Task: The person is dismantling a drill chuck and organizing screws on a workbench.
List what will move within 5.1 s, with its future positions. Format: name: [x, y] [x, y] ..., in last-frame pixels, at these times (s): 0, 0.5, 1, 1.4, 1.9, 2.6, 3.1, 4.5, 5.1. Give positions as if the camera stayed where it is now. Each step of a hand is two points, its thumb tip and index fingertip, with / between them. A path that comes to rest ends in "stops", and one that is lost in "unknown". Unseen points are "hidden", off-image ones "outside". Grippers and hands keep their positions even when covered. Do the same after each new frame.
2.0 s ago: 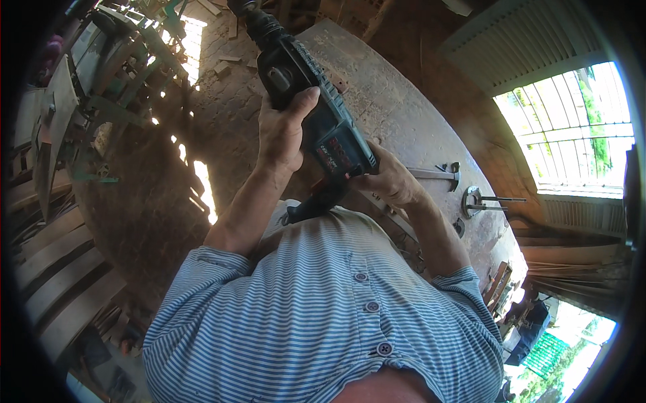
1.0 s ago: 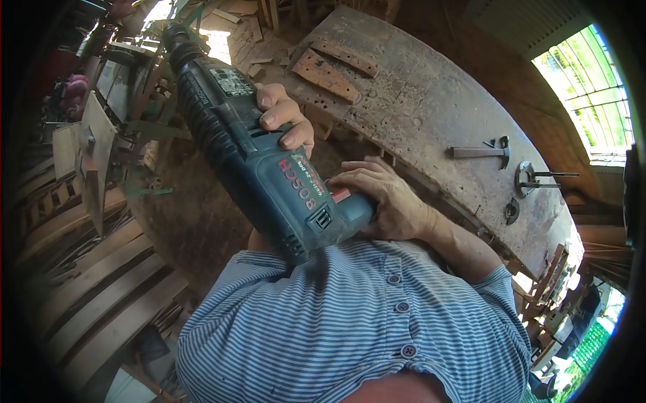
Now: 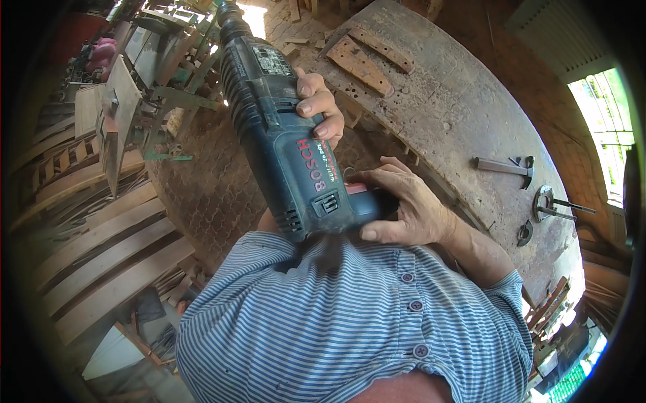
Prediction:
blue Bosch drill with chuck and hex key: [281, 136] [294, 130] [315, 113] [337, 79] [332, 74] [323, 87] [326, 86] [288, 132] [345, 97]
left hand: [276, 83]/[291, 73] [266, 103]/[314, 79] [268, 91]/[317, 66] [283, 67]/[318, 49] [268, 70]/[297, 41] [265, 82]/[282, 54] [269, 78]/[284, 54] [250, 89]/[297, 70] [268, 72]/[316, 56]
right hand: [360, 238]/[357, 180] [344, 212]/[334, 188] [380, 167]/[348, 165] [396, 141]/[426, 98] [421, 155]/[435, 98] [403, 156]/[418, 104] [407, 148]/[424, 105] [352, 229]/[356, 222] [388, 168]/[439, 112]

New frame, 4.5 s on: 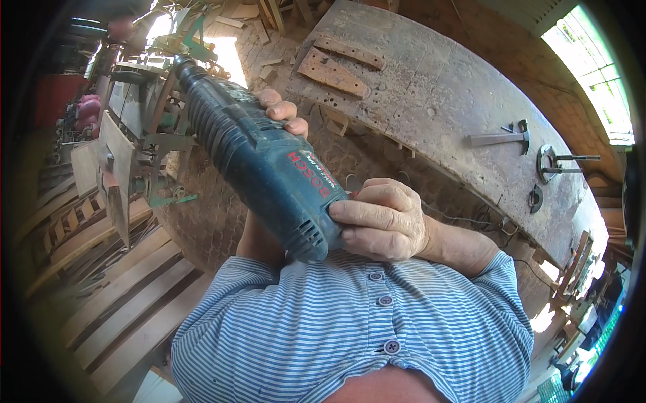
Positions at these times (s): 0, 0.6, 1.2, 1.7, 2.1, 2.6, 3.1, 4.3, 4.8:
blue Bosch drill with chuck and hex key: [260, 161] [311, 113] [301, 108] [304, 97] [363, 139] [382, 162] [370, 148] [371, 157] [360, 157]
left hand: [220, 128]/[258, 99] [237, 106]/[277, 79] [224, 101]/[264, 69] [224, 95]/[259, 63] [339, 99]/[371, 105] [362, 211]/[352, 186] [355, 187]/[355, 175] [358, 203]/[358, 191] [358, 203]/[357, 194]
right hand: [343, 239]/[341, 233] [368, 171]/[403, 103] [379, 156]/[410, 93] [425, 148]/[392, 129] [409, 110]/[362, 97] [410, 122]/[402, 128] [385, 111]/[385, 123] [384, 117]/[390, 128] [366, 119]/[392, 126]

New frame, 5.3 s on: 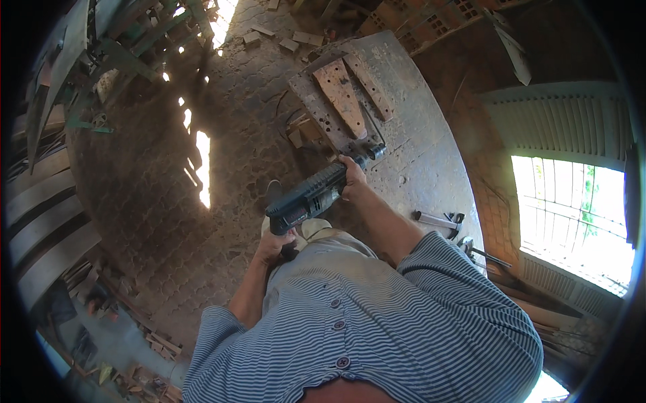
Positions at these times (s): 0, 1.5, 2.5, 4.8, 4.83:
blue Bosch drill with chuck and hex key: [314, 193] [319, 199] [347, 204] [327, 194] [327, 193]
left hand: [293, 237]/[293, 230] [285, 222]/[287, 215] [333, 229]/[333, 212] [307, 234]/[302, 210] [308, 234]/[302, 210]
right hand: [340, 154]/[335, 162] [351, 157]/[341, 159] [363, 158]/[362, 162] [350, 147]/[349, 153] [349, 149]/[349, 155]

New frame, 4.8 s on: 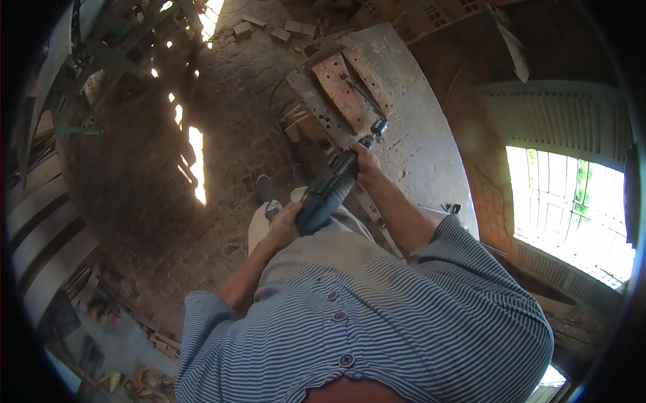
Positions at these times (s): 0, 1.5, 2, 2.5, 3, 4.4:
blue Bosch drill with chuck and hex key: [329, 191] [321, 191] [321, 191] [319, 191] [313, 188] [315, 187]
left hand: [312, 233]/[305, 210] [309, 238]/[296, 205] [306, 235]/[298, 208] [304, 235]/[296, 204] [298, 237]/[286, 213] [281, 237]/[281, 206]

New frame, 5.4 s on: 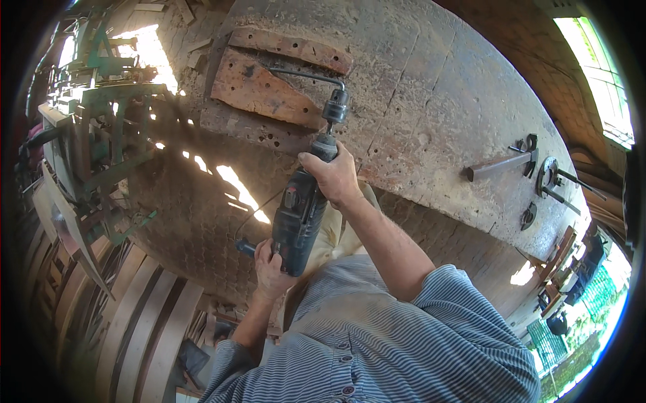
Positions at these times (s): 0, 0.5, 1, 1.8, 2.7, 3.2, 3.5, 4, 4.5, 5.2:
blue Bosch drill with chuck and hex key: [302, 212] [305, 216] [315, 221] [288, 215] [290, 215] [289, 215] [290, 215] [288, 216] [311, 234] [347, 272]
left hand: [298, 261]/[283, 244] [299, 283]/[283, 262] [318, 299]/[284, 269] [267, 264]/[266, 232] [274, 271]/[267, 235] [276, 277]/[264, 238] [279, 274]/[266, 235] [269, 275]/[264, 241] [281, 290]/[322, 252] [322, 318]/[345, 261]
right hand: [303, 158]/[316, 154] [309, 158]/[313, 156] [314, 163]/[314, 165] [295, 169]/[313, 171] [298, 164]/[310, 165] [298, 164]/[309, 165] [297, 166]/[310, 165] [295, 165]/[308, 164] [308, 188]/[310, 166] [355, 81]/[354, 98]

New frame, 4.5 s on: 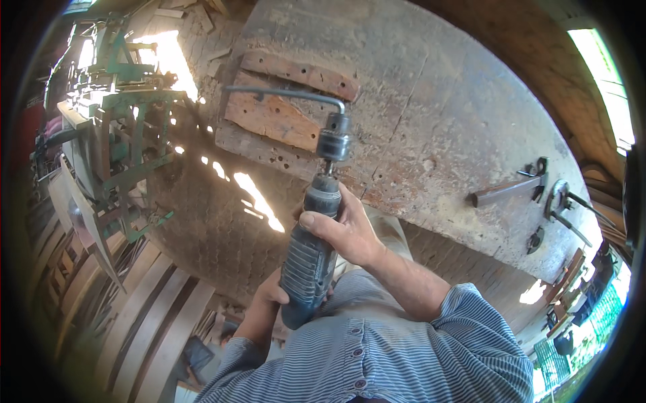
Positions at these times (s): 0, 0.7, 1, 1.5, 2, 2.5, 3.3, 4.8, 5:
blue Bosch drill with chuck and hex key: [311, 254] [337, 292] [340, 282] [318, 235] [317, 232] [320, 235] [323, 234] [319, 230] [317, 225]
left hand: [281, 301]/[324, 269] [316, 330]/[343, 279] [312, 312]/[350, 275] [306, 291]/[314, 263] [315, 288]/[317, 263] [320, 287]/[319, 264] [333, 288]/[330, 279] [318, 288]/[324, 273] [304, 286]/[321, 275]
right hand: [306, 215]/[312, 193] [337, 135]/[344, 141] [389, 189]/[352, 150] [330, 173]/[331, 180] [328, 166]/[335, 171] [328, 164]/[337, 171] [328, 163]/[337, 168] [321, 176]/[327, 185] [317, 180]/[329, 190]

